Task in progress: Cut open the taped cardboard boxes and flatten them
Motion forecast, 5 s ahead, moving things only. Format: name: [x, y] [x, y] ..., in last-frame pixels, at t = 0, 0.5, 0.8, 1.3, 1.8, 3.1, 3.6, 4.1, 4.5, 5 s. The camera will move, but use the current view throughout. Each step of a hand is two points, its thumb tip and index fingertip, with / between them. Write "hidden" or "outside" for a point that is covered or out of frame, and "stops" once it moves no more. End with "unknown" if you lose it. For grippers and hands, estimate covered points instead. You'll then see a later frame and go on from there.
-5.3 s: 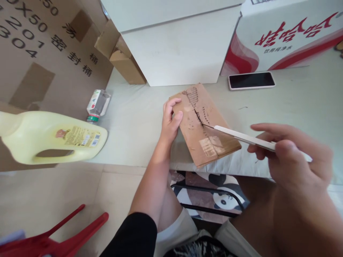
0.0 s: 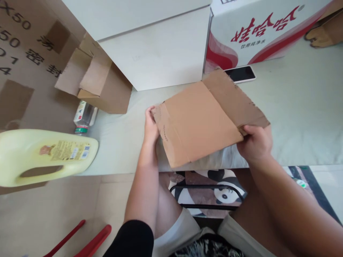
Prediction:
small taped cardboard box: [206, 120] [182, 110] [180, 106] [304, 85] [332, 13] stops
small taped cardboard box: [99, 81] [99, 81] [99, 81] [99, 81] [99, 81] [115, 78] [158, 124] [190, 136] [189, 134] [197, 135]
left hand: [168, 116]/[155, 107] [153, 108]/[154, 110] unknown
right hand: [240, 124]/[240, 127] [235, 119]/[236, 111] [230, 118]/[231, 116] outside unknown

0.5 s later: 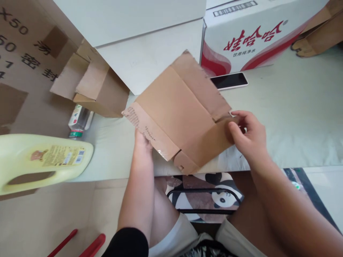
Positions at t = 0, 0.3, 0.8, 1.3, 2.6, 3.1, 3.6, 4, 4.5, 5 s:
small taped cardboard box: [180, 114] [178, 110] [293, 91] [313, 28] stops
small taped cardboard box: [94, 86] [94, 86] [94, 86] [94, 86] [113, 83] [156, 128] [187, 140] [186, 138] [194, 138] [180, 103]
right hand: [230, 123]/[231, 115] [225, 122]/[226, 121] [338, 146]/outside unknown

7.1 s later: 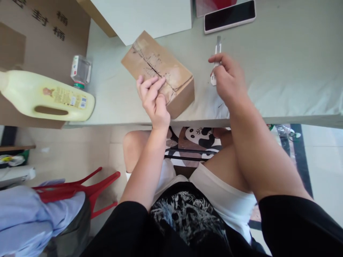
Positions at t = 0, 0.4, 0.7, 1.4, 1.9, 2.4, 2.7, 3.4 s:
white utility knife: [217, 61] [219, 60] [258, 42] [236, 101] [248, 95] [236, 100] [243, 100] [285, 50]
small taped cardboard box: [159, 74] [161, 74] [177, 68] [190, 60] [189, 62] [190, 61] [191, 63] [195, 64]
left hand: [159, 94]/[163, 82] [161, 95]/[165, 81] [182, 96]/[185, 79] [195, 93]/[201, 88] [195, 93]/[200, 88] [195, 93]/[201, 87] [194, 93]/[199, 88] [212, 103]/[192, 73]
right hand: [216, 72]/[207, 64] [220, 65]/[210, 61] [228, 72]/[234, 62] [226, 97]/[220, 100] [240, 89]/[229, 95] [226, 97]/[219, 100] [235, 97]/[228, 102] [281, 47]/[283, 35]

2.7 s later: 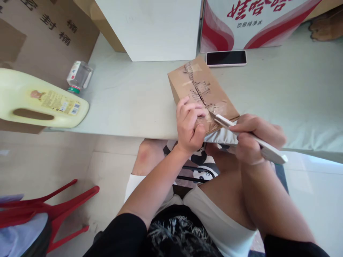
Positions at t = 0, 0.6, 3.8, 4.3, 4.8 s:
white utility knife: [248, 137] [277, 102] [225, 97] stops
small taped cardboard box: [202, 97] [200, 100] [182, 115] [184, 118] [184, 104]
left hand: [203, 124]/[206, 118] [218, 133]/[202, 105] [128, 115]/[134, 121] [134, 116]/[137, 124] [125, 115]/[133, 107]
right hand: [242, 135]/[235, 138] [278, 101]/[279, 92] [205, 117]/[215, 86] [200, 117]/[202, 97] [181, 132]/[182, 119]

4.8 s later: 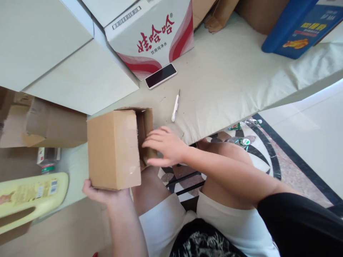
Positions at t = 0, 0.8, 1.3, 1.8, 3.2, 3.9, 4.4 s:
small taped cardboard box: [119, 148] [128, 156] [114, 164] [152, 138] outside hidden hidden
small taped cardboard box: [48, 123] [48, 123] [48, 123] [48, 123] [48, 123] [47, 130] [82, 136]
right hand: [145, 162]/[144, 149] [146, 184]/[153, 173] [155, 128]/[155, 114] [167, 118]/[167, 110] [209, 39]/[209, 44] [42, 155]/[29, 151] [67, 140]/[54, 137]

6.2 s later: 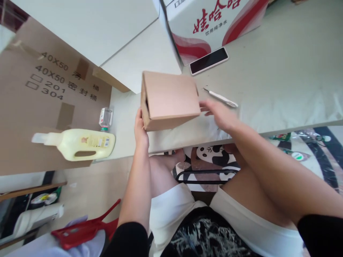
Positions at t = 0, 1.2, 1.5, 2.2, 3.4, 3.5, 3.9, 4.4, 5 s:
white utility knife: [221, 99] [212, 97] [226, 96] [214, 116] [234, 113] [242, 108] [218, 98] [199, 94] [199, 94]
small taped cardboard box: [169, 100] [181, 112] [189, 109] [185, 109] [185, 111] [187, 110] [183, 111] [177, 109] [175, 110]
left hand: [141, 114]/[147, 110] [167, 101]/[161, 91] [169, 85]/[170, 85] [176, 83]/[173, 79] [178, 84]/[175, 82] [178, 84]/[174, 82] [165, 90]/[167, 90] [187, 130]/[167, 110] [188, 133]/[167, 113]
right hand: [204, 100]/[194, 105] [211, 98]/[205, 88] [220, 96]/[215, 87] [202, 109]/[195, 115] [212, 106]/[220, 117] [244, 80]/[239, 105] [213, 102]/[211, 89] [203, 106]/[199, 106] [198, 108]/[190, 105]

